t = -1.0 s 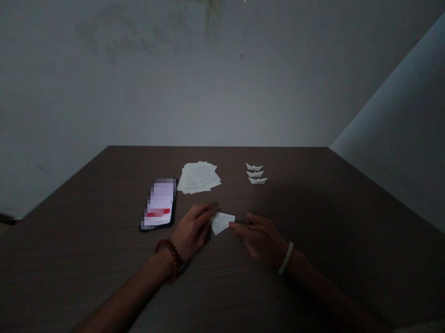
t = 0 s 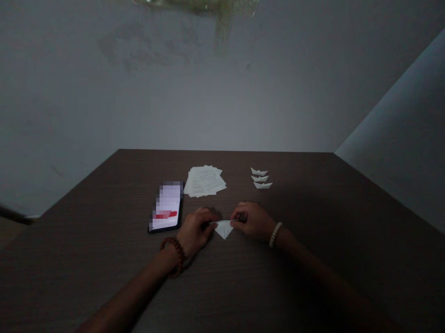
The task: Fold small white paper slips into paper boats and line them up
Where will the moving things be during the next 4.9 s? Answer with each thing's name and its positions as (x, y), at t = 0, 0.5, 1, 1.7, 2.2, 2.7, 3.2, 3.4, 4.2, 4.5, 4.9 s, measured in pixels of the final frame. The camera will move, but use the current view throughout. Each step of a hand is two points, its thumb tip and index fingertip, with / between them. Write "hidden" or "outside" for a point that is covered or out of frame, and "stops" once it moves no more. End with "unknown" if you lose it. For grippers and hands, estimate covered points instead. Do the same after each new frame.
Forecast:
left hand: (216, 224)/(221, 224) (216, 225)/(221, 229) (213, 236)/(214, 242) (219, 235)/(218, 238) (220, 230)/(219, 226) (219, 232)/(221, 227) (223, 228)/(226, 230) (220, 228)/(222, 228) (215, 225)/(219, 223) (213, 223)/(217, 224) (211, 224)/(216, 224)
right hand: (233, 224)/(233, 222) (230, 224)/(227, 224) (233, 231)/(229, 226) (245, 230)/(232, 222) (234, 226)/(236, 223) (232, 228)/(232, 225) (229, 227)/(232, 229) (231, 225)/(234, 228) (239, 228)/(231, 230) (237, 232)/(230, 233) (237, 241)/(222, 232)

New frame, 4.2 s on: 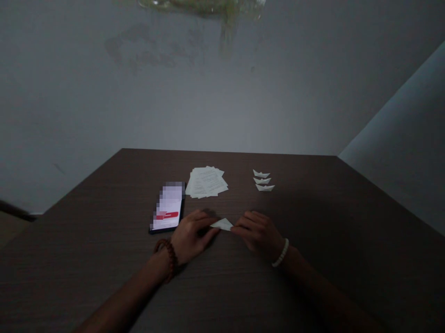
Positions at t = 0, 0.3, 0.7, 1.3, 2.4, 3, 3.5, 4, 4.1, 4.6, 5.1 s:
white folded paper slip: (223, 225) (224, 227) (222, 226) (222, 226) (223, 223) (221, 224) (220, 224) (221, 226) (219, 226) (221, 232) (220, 242)
left hand: (216, 227)/(220, 224) (214, 225)/(218, 226) (212, 225)/(217, 226) (212, 227)/(218, 228) (210, 234)/(219, 231) (207, 239)/(215, 237) (204, 238)/(213, 232) (205, 245)/(214, 238) (205, 246)/(213, 239) (207, 243)/(215, 233) (209, 238)/(216, 230)
right hand: (240, 231)/(232, 232) (238, 234)/(231, 235) (238, 243)/(223, 234) (236, 246)/(218, 233) (234, 246)/(218, 232) (232, 245)/(216, 230) (231, 246)/(214, 230) (230, 245)/(214, 229) (230, 245)/(214, 228) (226, 244)/(217, 230) (228, 244)/(218, 234)

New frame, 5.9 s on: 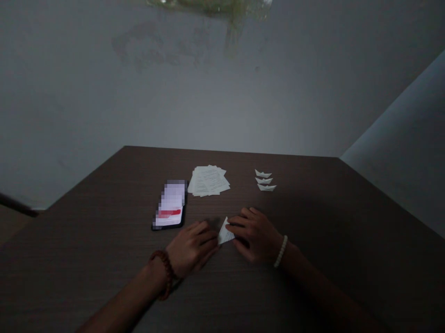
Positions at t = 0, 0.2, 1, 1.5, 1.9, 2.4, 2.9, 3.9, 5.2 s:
white folded paper slip: (225, 233) (225, 231) (223, 230) (221, 230) (221, 229) (222, 227) (225, 224) (227, 224) (228, 223)
left hand: (218, 247)/(220, 246) (217, 246)/(219, 247) (213, 234)/(216, 239) (212, 229)/(212, 235) (211, 230)/(211, 232) (207, 228)/(211, 231) (208, 242)/(219, 236) (209, 243)/(219, 233) (216, 226)/(220, 226)
right hand: (234, 242)/(226, 231) (232, 242)/(227, 230) (230, 238)/(226, 236) (228, 243)/(224, 238) (228, 244)/(220, 240) (229, 244)/(216, 234) (229, 241)/(218, 229) (229, 241)/(219, 229) (237, 219)/(234, 216)

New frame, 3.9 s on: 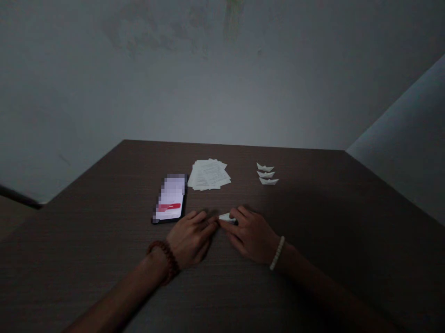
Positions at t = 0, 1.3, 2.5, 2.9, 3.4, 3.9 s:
left hand: (209, 237)/(219, 227) (216, 220)/(220, 220) (217, 210)/(218, 211) (220, 212)/(220, 209) stops
right hand: (229, 235)/(219, 223) (238, 213)/(234, 210) (236, 215)/(235, 216) (229, 222)/(228, 222) (229, 222)/(227, 220) (229, 220)/(225, 215)

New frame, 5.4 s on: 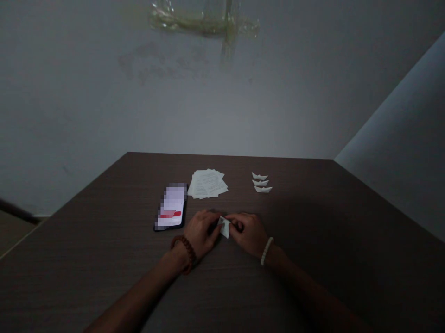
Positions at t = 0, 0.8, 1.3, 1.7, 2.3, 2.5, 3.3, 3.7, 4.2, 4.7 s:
left hand: (219, 226)/(223, 219) (220, 234)/(230, 227) (221, 234)/(226, 226) (222, 231)/(224, 227) (223, 231)/(225, 223) (222, 231)/(223, 230) (223, 232)/(223, 234) (221, 231)/(225, 233) (220, 231)/(223, 234) (220, 232)/(226, 229)
right hand: (230, 227)/(224, 221) (235, 229)/(228, 226) (230, 229)/(228, 224) (229, 231)/(227, 223) (229, 230)/(225, 223) (232, 227)/(228, 223) (237, 226)/(230, 223) (237, 224)/(235, 225) (227, 225)/(230, 225) (237, 234)/(228, 233)

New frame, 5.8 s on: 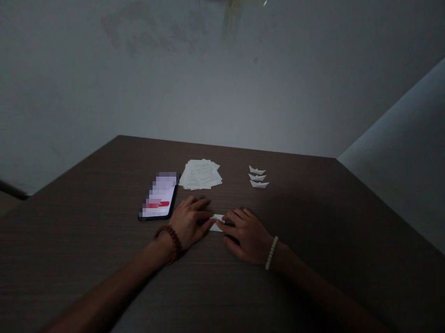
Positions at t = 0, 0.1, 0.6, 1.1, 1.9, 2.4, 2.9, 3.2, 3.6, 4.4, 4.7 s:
left hand: (214, 219)/(214, 217) (214, 220)/(214, 217) (210, 228)/(213, 214) (206, 219)/(213, 215) (211, 224)/(213, 215) (209, 225)/(218, 227) (212, 232)/(217, 223) (215, 238)/(218, 220) (213, 229)/(217, 224) (210, 225)/(215, 223) (211, 226)/(218, 222)
right hand: (224, 240)/(216, 226) (225, 240)/(217, 226) (225, 240)/(216, 225) (225, 243)/(208, 229) (225, 250)/(216, 235) (226, 252)/(216, 234) (230, 251)/(219, 237) (231, 241)/(220, 231) (224, 230)/(219, 224) (224, 226)/(223, 228) (224, 226)/(221, 226)

